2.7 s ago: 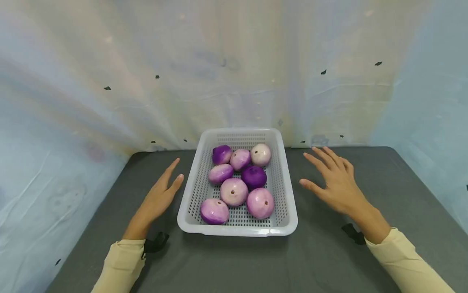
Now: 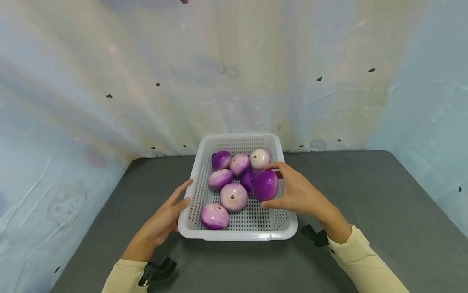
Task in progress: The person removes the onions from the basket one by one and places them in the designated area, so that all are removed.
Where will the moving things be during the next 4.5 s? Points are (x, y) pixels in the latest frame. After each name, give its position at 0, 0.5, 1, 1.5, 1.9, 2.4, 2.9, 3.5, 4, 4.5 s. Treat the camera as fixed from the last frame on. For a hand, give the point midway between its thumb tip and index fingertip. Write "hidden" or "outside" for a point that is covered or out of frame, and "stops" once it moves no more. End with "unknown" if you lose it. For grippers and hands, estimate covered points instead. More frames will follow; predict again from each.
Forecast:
purple onion: (265, 186) (272, 182) (284, 169) (302, 160) (306, 162) (307, 168) (308, 174) stops
right hand: (261, 187) (266, 183) (281, 169) (299, 160) (304, 162) (305, 169) (305, 174) (305, 175) (306, 171) (279, 163)

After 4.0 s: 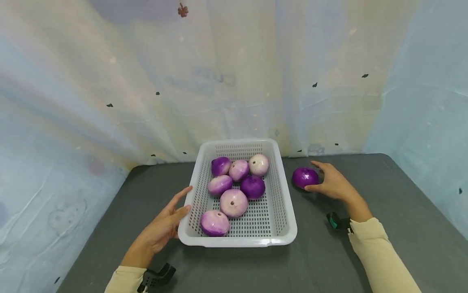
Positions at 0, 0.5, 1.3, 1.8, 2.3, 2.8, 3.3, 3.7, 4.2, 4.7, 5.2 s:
dark purple onion: (252, 187) (252, 187) (252, 188) (252, 188) (253, 192) (252, 185) (259, 183) (275, 188) (289, 191) (303, 180) (325, 172)
right hand: (305, 175) (278, 167) (248, 185) (249, 189) (251, 192) (248, 185) (255, 183) (271, 188) (286, 191) (302, 178) (325, 169)

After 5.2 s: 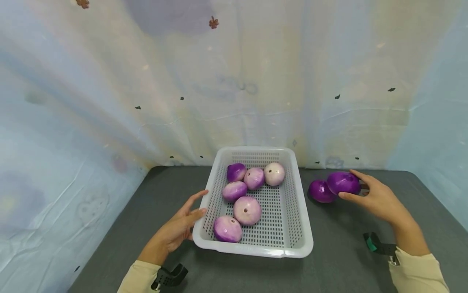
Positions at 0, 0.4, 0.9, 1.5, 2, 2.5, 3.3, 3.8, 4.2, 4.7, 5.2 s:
dark purple onion: (344, 185) (353, 187) (351, 192) stops
right hand: (343, 182) (354, 185) (351, 191) (352, 192) (341, 181) (294, 169) (267, 175) (267, 175) (268, 178) (265, 173) (264, 167)

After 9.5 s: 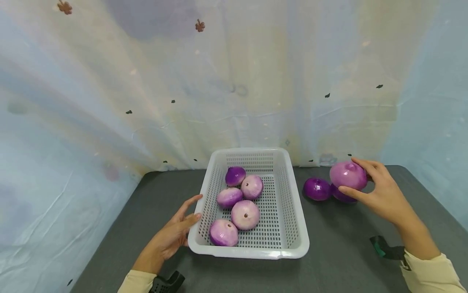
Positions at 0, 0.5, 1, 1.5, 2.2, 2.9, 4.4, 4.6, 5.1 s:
pale pink onion: (348, 177) (368, 178) (377, 183) (377, 189) (374, 190) (378, 193) stops
large purple and white onion: (245, 215) (245, 215) (245, 215) (245, 215) (245, 215) (245, 215) (248, 220) (250, 225) (249, 226)
right hand: (345, 175) (366, 175) (375, 182) (376, 188) (373, 189) (301, 187) (245, 224) (247, 225) (243, 229)

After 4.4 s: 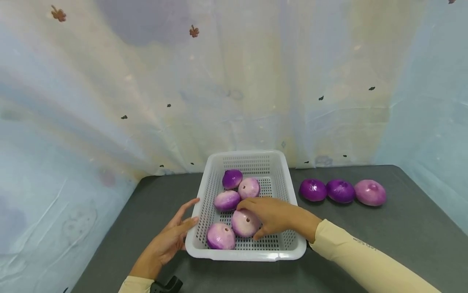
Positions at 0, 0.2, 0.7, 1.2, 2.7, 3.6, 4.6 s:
large purple and white onion: (246, 222) (247, 228) (247, 229) (242, 221) (242, 207) (249, 198) (359, 182)
right hand: (242, 227) (244, 228) (240, 232) (236, 222) (235, 210) (246, 199) (359, 179)

